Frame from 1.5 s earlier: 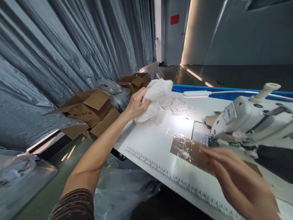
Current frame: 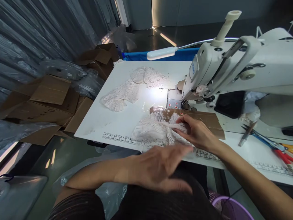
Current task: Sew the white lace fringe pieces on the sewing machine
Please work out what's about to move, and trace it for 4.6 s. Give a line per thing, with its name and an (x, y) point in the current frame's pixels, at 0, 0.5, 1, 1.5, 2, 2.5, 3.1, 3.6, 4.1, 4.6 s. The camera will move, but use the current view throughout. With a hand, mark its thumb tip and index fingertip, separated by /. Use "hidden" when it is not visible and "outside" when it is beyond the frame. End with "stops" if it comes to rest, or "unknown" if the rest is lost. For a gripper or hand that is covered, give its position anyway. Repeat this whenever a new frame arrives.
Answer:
white lace piece: (158, 131) (163, 136) (165, 137) (153, 142) (150, 131) (153, 134) (152, 136) (151, 136) (151, 140) (154, 140)
left hand: (191, 184)/(189, 154) (164, 136)/(171, 115) (167, 136)/(178, 116) (139, 141)/(147, 129) (155, 116)/(158, 108) (162, 123)/(171, 116) (162, 125)/(168, 122) (162, 122)/(167, 122) (161, 125)/(164, 124) (164, 124)/(161, 125)
right hand: (176, 129)/(177, 125) (164, 132)/(164, 119) (180, 136)/(172, 125) (171, 132)/(170, 135) (161, 118)/(160, 113) (165, 111)/(164, 109) (165, 121)/(163, 123) stops

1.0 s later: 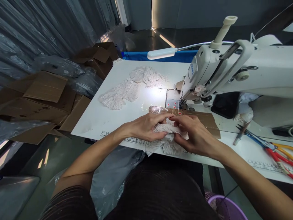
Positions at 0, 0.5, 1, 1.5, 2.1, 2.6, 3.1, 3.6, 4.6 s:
white lace piece: (164, 136) (152, 140) (148, 130) (152, 133) (151, 135) (150, 135) (150, 138) (152, 139) (153, 139)
left hand: (165, 134)/(176, 115) (138, 139)/(146, 127) (154, 115)/(157, 107) (161, 122)/(169, 114) (161, 124)/(167, 121) (161, 121)/(165, 121) (160, 124)/(163, 123) (162, 123)/(160, 124) (162, 125)/(161, 125)
right hand: (178, 134)/(170, 124) (170, 131)/(169, 133) (159, 117)/(158, 112) (164, 110)/(163, 108) (163, 120)/(162, 122) (164, 120)/(163, 124) (163, 122)/(163, 123) (164, 120)/(164, 123) (166, 123)/(167, 124)

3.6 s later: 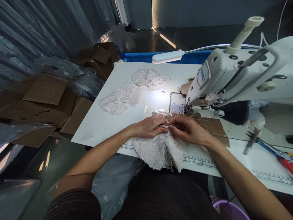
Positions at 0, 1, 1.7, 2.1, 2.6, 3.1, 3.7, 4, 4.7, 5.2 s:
white lace piece: (158, 149) (159, 149) (160, 149) (160, 146) (164, 144) (169, 142) (169, 140) (169, 141) (167, 144) (166, 144)
red and yellow handled scissors: (284, 159) (284, 159) (284, 159) (284, 159) (284, 159) (284, 159) (291, 162) outside (193, 150) (189, 150)
left hand: (168, 131)/(165, 131) (167, 133)/(166, 132) (167, 132)/(165, 131) (170, 130)/(168, 130) (170, 128)/(166, 126) (170, 129)/(167, 126) (172, 127)/(170, 124) (172, 127)/(170, 124) (172, 131)/(167, 125) (172, 130)/(167, 125)
right hand: (170, 128)/(170, 131) (172, 131)/(173, 132) (172, 130)/(172, 132) (172, 127)/(175, 128) (218, 138)/(211, 130) unknown

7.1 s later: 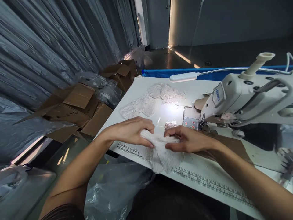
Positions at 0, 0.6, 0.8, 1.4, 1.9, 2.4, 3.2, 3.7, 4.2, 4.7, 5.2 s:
white lace piece: (161, 150) (163, 128) (161, 127) (160, 128) (164, 130) (143, 144) (154, 134) stops
white lace piece: (137, 108) (137, 108) (137, 108) (137, 108) (137, 108) (137, 108) (140, 109) (126, 104) (186, 155) (195, 164) (173, 192)
left hand: (155, 149)/(149, 140) (147, 137)/(156, 137) (150, 140)/(155, 141) (151, 141)/(155, 140) (152, 142)/(154, 140) (139, 131)/(137, 129) (135, 111)/(127, 111) (129, 100)/(129, 87) (181, 155)/(197, 136) (203, 161)/(218, 153) (185, 195)/(188, 187)
right hand: (167, 149)/(168, 147) (188, 143)/(184, 142) (180, 140)/(174, 139) (170, 137)/(172, 143) (176, 176)/(177, 169) (166, 142)/(157, 136) (172, 122)/(170, 116) (172, 123)/(169, 112) (203, 163)/(203, 165) (222, 172)/(218, 171) (206, 147)/(196, 140)

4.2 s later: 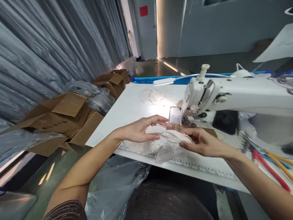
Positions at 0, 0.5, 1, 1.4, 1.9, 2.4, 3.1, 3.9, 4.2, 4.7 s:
white lace piece: (168, 141) (176, 149) (154, 164) (171, 158) (191, 151) (188, 143) (186, 143) (186, 143) (188, 144) (189, 146)
left hand: (162, 139)/(173, 123) (180, 144)/(191, 136) (163, 163)/(166, 160) (166, 153)/(171, 143) (191, 146)/(192, 139) (187, 143)/(192, 138) (189, 140)/(190, 134) (189, 141)/(190, 136) (190, 142)/(192, 136) (189, 142)/(192, 128)
right hand: (179, 144)/(181, 148) (195, 151)/(192, 150) (186, 136)/(178, 132) (205, 184)/(197, 190) (198, 146)/(194, 140) (195, 141)/(192, 142) (194, 143)/(188, 138) (196, 145)/(192, 141) (191, 139)/(189, 136) (194, 141)/(187, 135)

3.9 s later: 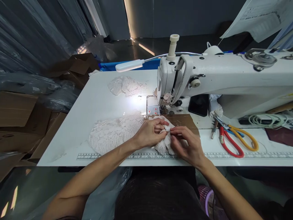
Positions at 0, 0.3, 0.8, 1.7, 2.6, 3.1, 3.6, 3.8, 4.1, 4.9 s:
white lace piece: (165, 136) (166, 137) (168, 139) (167, 143) (167, 143) (168, 139) (167, 141) (168, 140) (166, 138) (169, 139)
red and yellow handled scissors: (233, 136) (233, 136) (233, 136) (233, 136) (233, 136) (229, 136) (238, 149) (207, 163) (193, 160) (202, 165)
left hand: (168, 133)/(169, 128) (169, 134)/(170, 127) (168, 135)/(169, 119) (168, 135)/(171, 122) (171, 135)/(166, 136) (174, 139)/(169, 137) stops
right hand: (174, 138)/(170, 135) (169, 132)/(168, 128) (172, 133)/(165, 128) (173, 132)/(171, 133) (174, 132)/(174, 131) (232, 140)/(231, 138) (237, 157)/(237, 156) (202, 163)/(206, 145) (190, 159)/(190, 147) (186, 159)/(190, 171)

